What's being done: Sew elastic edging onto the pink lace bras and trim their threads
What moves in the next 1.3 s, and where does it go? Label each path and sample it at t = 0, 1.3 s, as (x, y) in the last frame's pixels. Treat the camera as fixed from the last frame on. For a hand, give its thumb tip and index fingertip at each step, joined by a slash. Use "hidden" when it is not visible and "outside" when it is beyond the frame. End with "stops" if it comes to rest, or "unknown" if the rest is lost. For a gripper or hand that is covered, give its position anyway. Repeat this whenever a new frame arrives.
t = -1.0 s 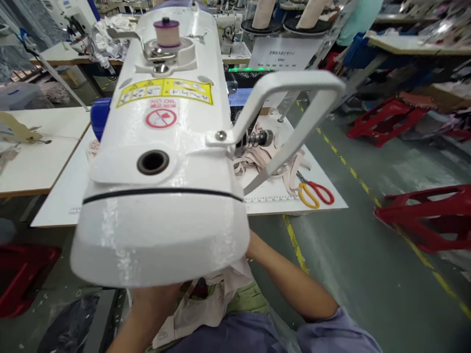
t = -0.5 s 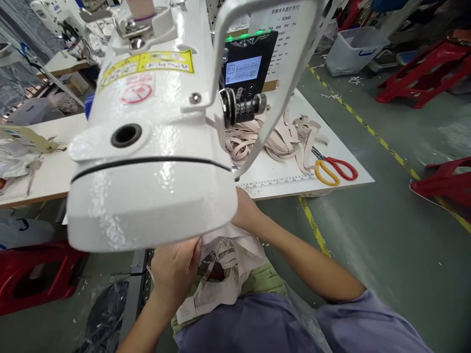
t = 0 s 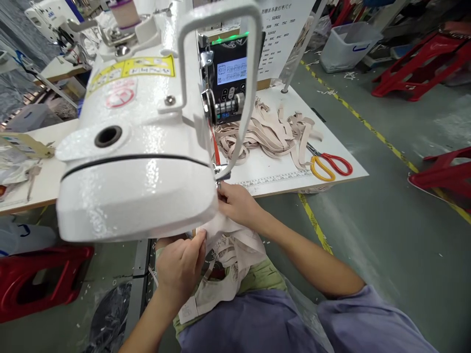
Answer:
pink lace bra: (224, 257) (223, 284)
left hand: (201, 240)/(203, 234) (207, 277)/(210, 282)
right hand: (209, 198)/(210, 200) (227, 296)/(223, 297)

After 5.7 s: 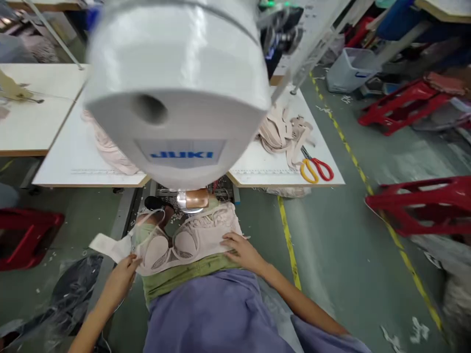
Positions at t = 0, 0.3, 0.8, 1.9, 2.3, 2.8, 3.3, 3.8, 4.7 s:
pink lace bra: (184, 242) (188, 240) (197, 235) (192, 234) (192, 233) (197, 234) (196, 232) (194, 229) (192, 230)
red and yellow handled scissors: (314, 168) (314, 168) (314, 168) (314, 168) (314, 168) (307, 166) (276, 197) (218, 253) (219, 252)
left hand: (132, 271)/(142, 262) (142, 266)/(148, 260) (184, 237)/(192, 226) (190, 238)/(194, 244) (190, 238)/(193, 243) (188, 236)/(188, 243) (189, 236)/(191, 238) (190, 240)/(194, 240) (192, 242)/(194, 239)
right hand: (227, 251)/(222, 245) (229, 231)/(231, 225) (213, 238)/(213, 244) (225, 218)/(222, 224) (210, 230)/(206, 235) (306, 170)/(311, 164) unknown

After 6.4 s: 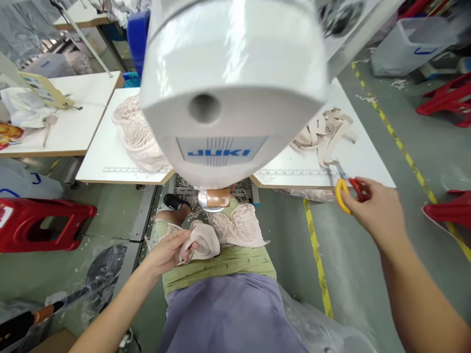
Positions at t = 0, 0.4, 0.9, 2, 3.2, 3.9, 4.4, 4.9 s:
pink lace bra: (217, 233) (214, 233) (207, 238) (219, 229) (213, 228) (205, 236) (214, 235) (310, 335)
red and yellow handled scissors: (347, 188) (352, 160) stops
thread snips on red ribbon: hidden hidden hidden (210, 239) (215, 240) (243, 220) (323, 216) hidden
left hand: (192, 230)/(192, 239) (168, 223)/(166, 222) (185, 231)/(183, 230) (199, 232)/(196, 228) (202, 240)/(203, 237) (199, 236)/(198, 236) (193, 241)/(196, 243) (323, 297)/(355, 318)
right hand: (337, 191)/(348, 178) (260, 185)/(255, 192) unknown

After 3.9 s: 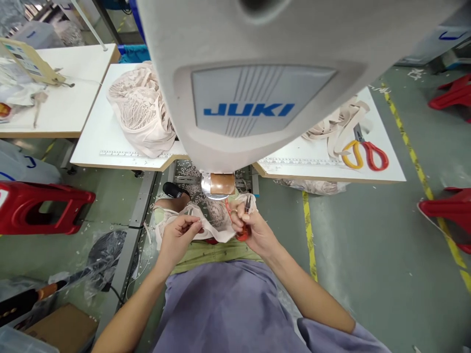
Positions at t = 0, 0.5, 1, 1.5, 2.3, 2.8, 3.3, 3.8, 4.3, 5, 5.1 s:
pink lace bra: (206, 224) (215, 223) (325, 327) (254, 242) (243, 219) (237, 218) (244, 214) (247, 208) (256, 207) (235, 221) (235, 223)
thread snips on red ribbon: (247, 208) (326, 207) hidden hidden hidden hidden hidden hidden hidden hidden hidden
left hand: (200, 223)/(198, 223) (194, 227)/(197, 229) (343, 288)/(378, 311) (238, 226)/(232, 239) (210, 194)/(217, 192) (207, 191)/(197, 211) (203, 195)/(206, 185) (207, 194)/(212, 189) (219, 200)/(228, 193) (201, 209)/(206, 200) (212, 219)/(212, 204)
right hand: (241, 217)/(244, 218) (314, 207)/(317, 206) unknown

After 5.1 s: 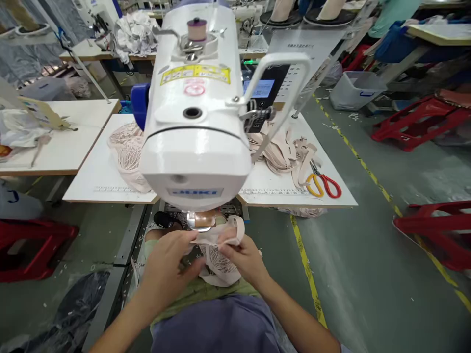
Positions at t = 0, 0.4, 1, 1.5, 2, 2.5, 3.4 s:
left hand: (198, 252)/(198, 238) (197, 274)/(201, 279) (196, 284)/(200, 291) (198, 290)/(201, 295) stops
right hand: (219, 245)/(218, 245) (217, 295)/(211, 297) (214, 303)/(210, 302) (217, 306)/(213, 303) (219, 308)/(214, 302) stops

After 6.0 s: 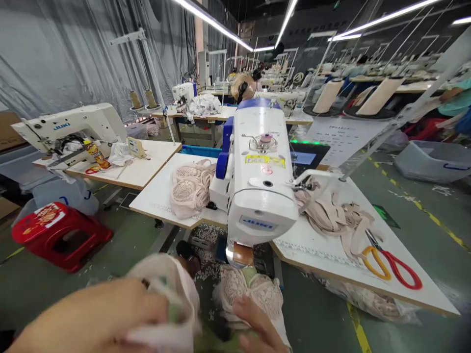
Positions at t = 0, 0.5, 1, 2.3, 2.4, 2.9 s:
pink lace bra: (199, 299) (212, 297) (222, 298) (240, 283) stops
left hand: (140, 333)/(148, 325) (143, 284)/(144, 288) (172, 312)/(174, 301) (244, 301)/(242, 312) (244, 302)/(243, 312) (241, 297)/(241, 305)

